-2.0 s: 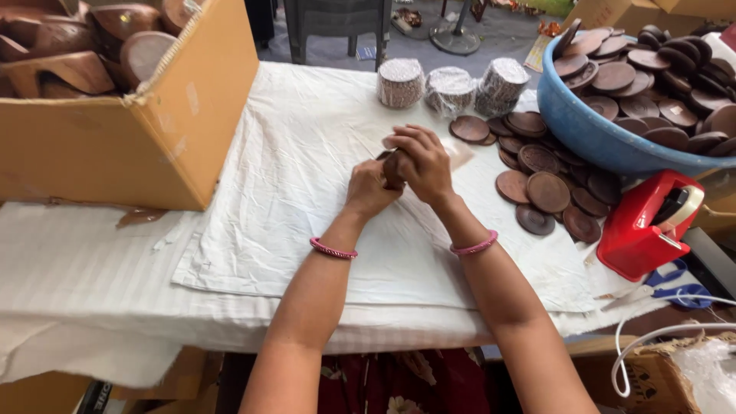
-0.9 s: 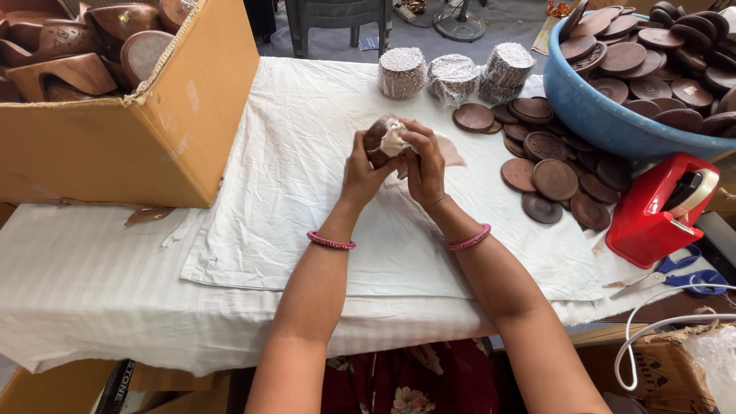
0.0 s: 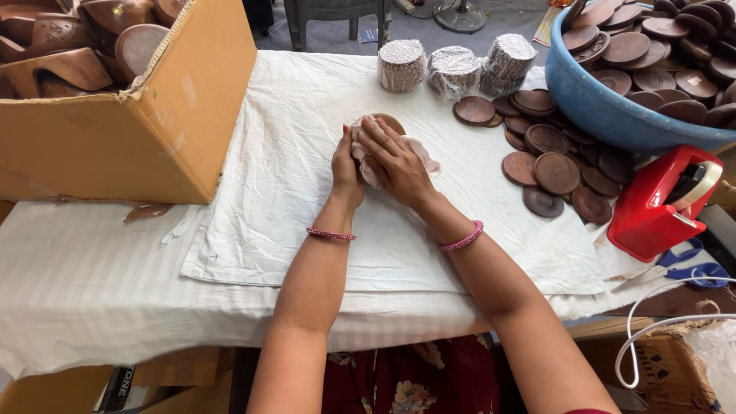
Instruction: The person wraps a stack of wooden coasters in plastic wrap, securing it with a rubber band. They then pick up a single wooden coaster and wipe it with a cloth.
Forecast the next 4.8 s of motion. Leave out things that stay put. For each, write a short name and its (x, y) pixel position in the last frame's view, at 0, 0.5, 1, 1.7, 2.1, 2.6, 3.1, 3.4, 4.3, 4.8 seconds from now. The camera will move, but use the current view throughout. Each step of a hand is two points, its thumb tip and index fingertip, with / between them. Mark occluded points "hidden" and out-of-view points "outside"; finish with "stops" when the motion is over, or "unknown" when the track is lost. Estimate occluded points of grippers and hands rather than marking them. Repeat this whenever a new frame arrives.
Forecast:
round wooden coaster holder: (377, 140) (371, 143) (375, 151) (373, 150) (356, 133) (378, 146) (352, 135) (370, 142) (361, 134) (381, 158)
small off-white wiping cloth: (379, 155) (408, 162) (394, 151) (389, 150) (372, 146) (406, 145) (377, 146) (398, 135) (367, 130) (403, 141)
left hand: (342, 130)/(367, 124) (331, 133)/(352, 130) (353, 129)/(360, 135) (365, 131)/(359, 130) (322, 130)/(345, 129) (351, 129)/(362, 121) (315, 132)/(340, 121) (328, 132)/(359, 120) (320, 131)/(354, 112) (378, 140)/(365, 118)
right hand: (366, 160)/(359, 129) (370, 163)/(369, 140) (395, 142)/(404, 114) (390, 143)/(391, 113) (358, 178)/(347, 168) (415, 129)/(401, 122) (371, 151)/(396, 121) (410, 133)/(409, 107) (359, 159)/(361, 126) (412, 123)/(390, 124)

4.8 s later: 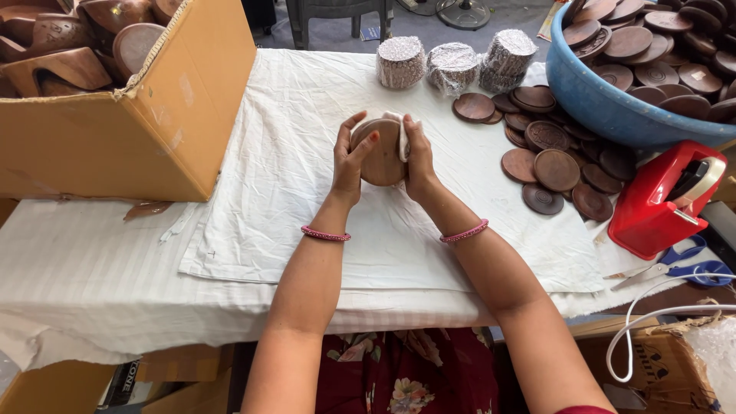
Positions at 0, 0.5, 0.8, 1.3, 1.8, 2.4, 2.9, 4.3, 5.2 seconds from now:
round wooden coaster holder: (381, 152) (377, 130) (364, 132) (362, 132) (365, 136) (364, 136) (367, 133) (383, 149) (387, 142)
small off-white wiping cloth: (404, 136) (402, 130) (371, 152) (370, 151) (392, 170) (366, 178) (380, 157) (401, 141) (404, 151)
left hand: (378, 135)/(365, 113) (359, 122)/(352, 112) (346, 122)/(373, 115) (346, 122)/(370, 110) (350, 128)/(357, 103) (350, 129)/(345, 101) (346, 117)/(382, 113) (406, 157)/(393, 113) (395, 157)/(383, 108)
right hand: (412, 117)/(390, 118) (403, 121)/(402, 119) (374, 158)/(368, 142) (372, 148)/(372, 129) (387, 146)/(382, 140) (368, 163)/(361, 157) (382, 148)/(380, 145) (398, 138)/(405, 125) (394, 149)/(396, 131)

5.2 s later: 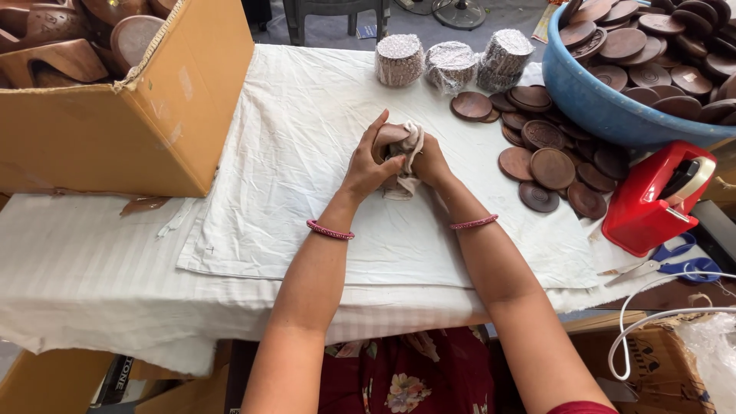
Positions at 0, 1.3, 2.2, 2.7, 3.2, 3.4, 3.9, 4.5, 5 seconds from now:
round wooden coaster holder: (390, 145) (361, 135) (364, 148) (367, 144) (371, 145) (373, 144) (371, 144) (350, 141) (373, 171)
small off-white wiping cloth: (406, 154) (359, 163) (366, 148) (373, 155) (384, 177) (381, 203) (385, 201) (380, 134) (388, 159)
left hand: (398, 160)/(386, 111) (350, 131)/(353, 108) (338, 120)/(370, 113) (363, 135)/(364, 113) (352, 126)/(370, 113) (348, 123)/(381, 118) (360, 130)/(366, 109) (330, 124)/(349, 111) (371, 138)/(386, 130)
right hand: (395, 152)/(398, 134) (362, 156)/(355, 155) (367, 163)/(360, 150) (376, 163)/(378, 160) (383, 144)/(383, 131) (361, 170)/(356, 157) (382, 151)/(377, 139) (384, 136)/(389, 110) (388, 143)/(391, 122)

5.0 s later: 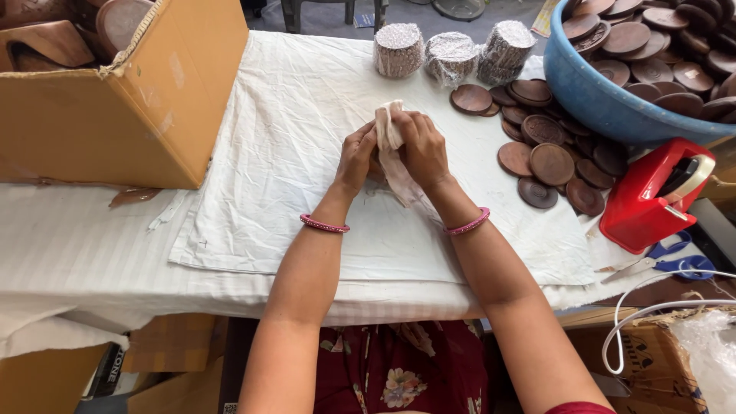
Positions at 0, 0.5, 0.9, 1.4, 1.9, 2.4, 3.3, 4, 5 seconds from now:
round wooden coaster holder: (375, 161) (376, 164) (385, 141) (388, 142) (386, 145) (382, 147) (390, 139) (380, 135) (385, 144)
small off-white wiping cloth: (391, 149) (382, 127) (399, 149) (400, 160) (401, 144) (396, 127) (404, 108) (408, 113) (396, 133)
left hand: (374, 127)/(389, 119) (368, 127)/(381, 112) (376, 126)/(384, 107) (382, 129)/(387, 108) (384, 128)/(390, 110) (389, 135)/(389, 114) (390, 135)/(384, 102) (382, 140)/(370, 98) (398, 153)/(388, 106)
right hand: (391, 132)/(396, 111) (379, 135)/(375, 114) (395, 134)/(404, 109) (398, 139)/(399, 127) (395, 135)/(401, 112) (391, 127)/(393, 105) (407, 128)/(412, 99) (411, 110)/(417, 82) (397, 135)/(398, 114)

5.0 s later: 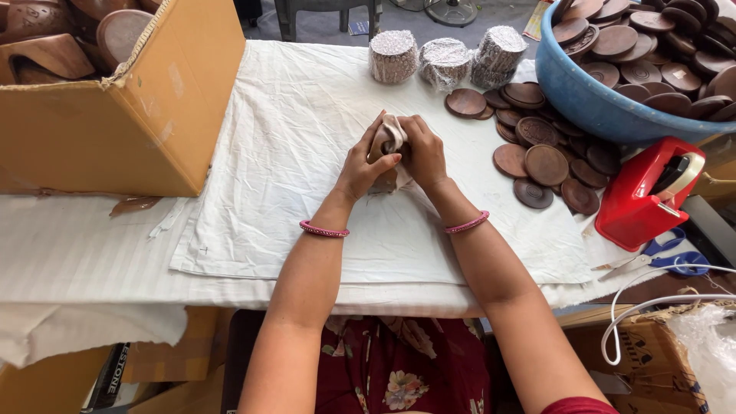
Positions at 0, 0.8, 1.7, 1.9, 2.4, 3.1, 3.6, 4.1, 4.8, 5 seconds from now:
round wooden coaster holder: (383, 149) (363, 136) (379, 139) (376, 138) (366, 131) (356, 134) (358, 129) (370, 151) (366, 140) (388, 136)
small off-white wiping cloth: (394, 138) (372, 121) (374, 181) (364, 173) (369, 169) (386, 141) (355, 158) (380, 120) (376, 142) (378, 138)
left hand: (397, 157)/(386, 111) (356, 126)/(348, 96) (360, 129)/(374, 104) (353, 126)/(374, 105) (358, 128)/(371, 112) (337, 118)/(359, 108) (335, 117)/(374, 109) (354, 120)/(360, 98) (345, 121)/(369, 109) (387, 139)/(374, 107)
right hand: (395, 140)/(395, 120) (370, 140)/(367, 123) (385, 131)/(369, 139) (352, 156)/(366, 147) (381, 138)/(375, 150) (392, 133)/(406, 140) (349, 192)/(352, 153) (380, 130)/(373, 127) (358, 168)/(370, 149) (412, 112)/(387, 129)

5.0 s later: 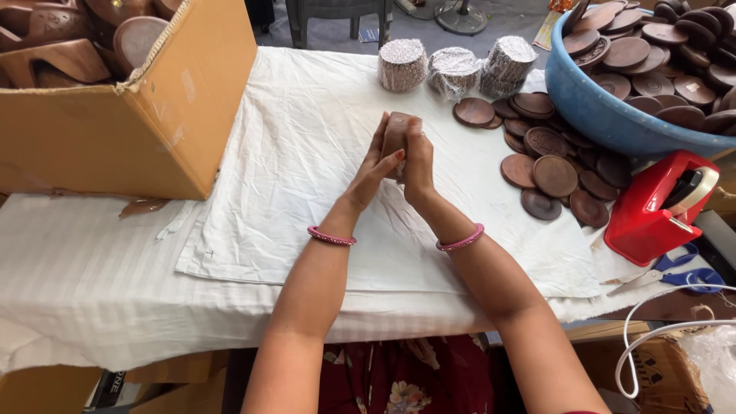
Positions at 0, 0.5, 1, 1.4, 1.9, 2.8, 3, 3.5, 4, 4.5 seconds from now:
round wooden coaster holder: (396, 141) (389, 135) (384, 140) (385, 142) (385, 142) (380, 148) (374, 146) (376, 146) (373, 139) (381, 165)
small off-white wiping cloth: (386, 144) (391, 134) (393, 135) (393, 158) (393, 179) (428, 132) (437, 115) (392, 143) (390, 161) (406, 116)
left hand: (395, 144)/(383, 113) (370, 132)/(394, 132) (361, 128)/(395, 128) (372, 132)/(383, 114) (382, 144)/(373, 107) (362, 130)/(384, 128) (355, 128)/(379, 126) (366, 131)/(380, 123) (364, 130)/(365, 115) (384, 142)/(383, 126)
right hand: (420, 119)/(395, 135) (382, 146)/(394, 162) (390, 157)/(386, 145) (393, 153)/(394, 139) (393, 154)/(398, 157) (391, 160)/(388, 154) (411, 141)/(409, 126) (383, 160)/(380, 138) (400, 171)/(388, 168) (398, 141)/(396, 123)

